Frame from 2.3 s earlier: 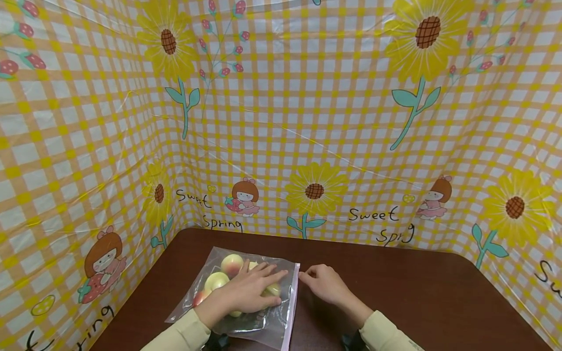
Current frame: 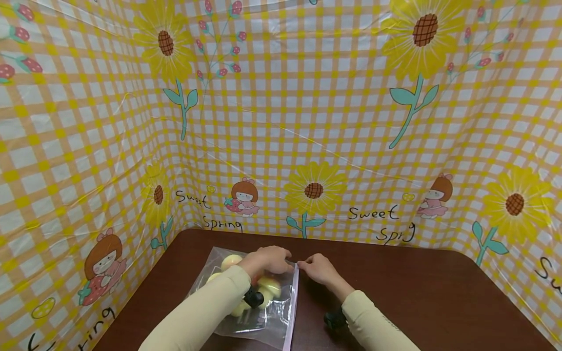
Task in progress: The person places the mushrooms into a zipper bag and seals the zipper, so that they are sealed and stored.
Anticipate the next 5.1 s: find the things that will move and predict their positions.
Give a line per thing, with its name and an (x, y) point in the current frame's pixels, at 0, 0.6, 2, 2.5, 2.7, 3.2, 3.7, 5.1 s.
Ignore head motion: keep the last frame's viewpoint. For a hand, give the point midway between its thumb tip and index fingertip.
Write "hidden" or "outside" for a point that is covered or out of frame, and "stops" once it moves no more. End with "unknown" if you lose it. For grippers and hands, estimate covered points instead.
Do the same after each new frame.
left hand: (308, 262) (307, 263) (305, 261) (307, 256) (308, 257) (307, 257) (308, 256) (308, 248)

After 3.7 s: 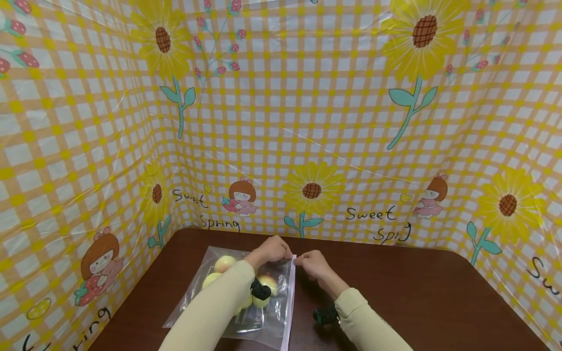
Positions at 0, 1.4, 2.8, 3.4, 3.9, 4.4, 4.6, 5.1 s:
clear zipper bag of mushrooms: (238, 293) (241, 289) (243, 283) stops
left hand: (306, 256) (306, 248) (308, 244) (307, 244) (307, 242) stops
right hand: (309, 262) (309, 270) (311, 283) (311, 289) (310, 298) (309, 307) (309, 308) (311, 318)

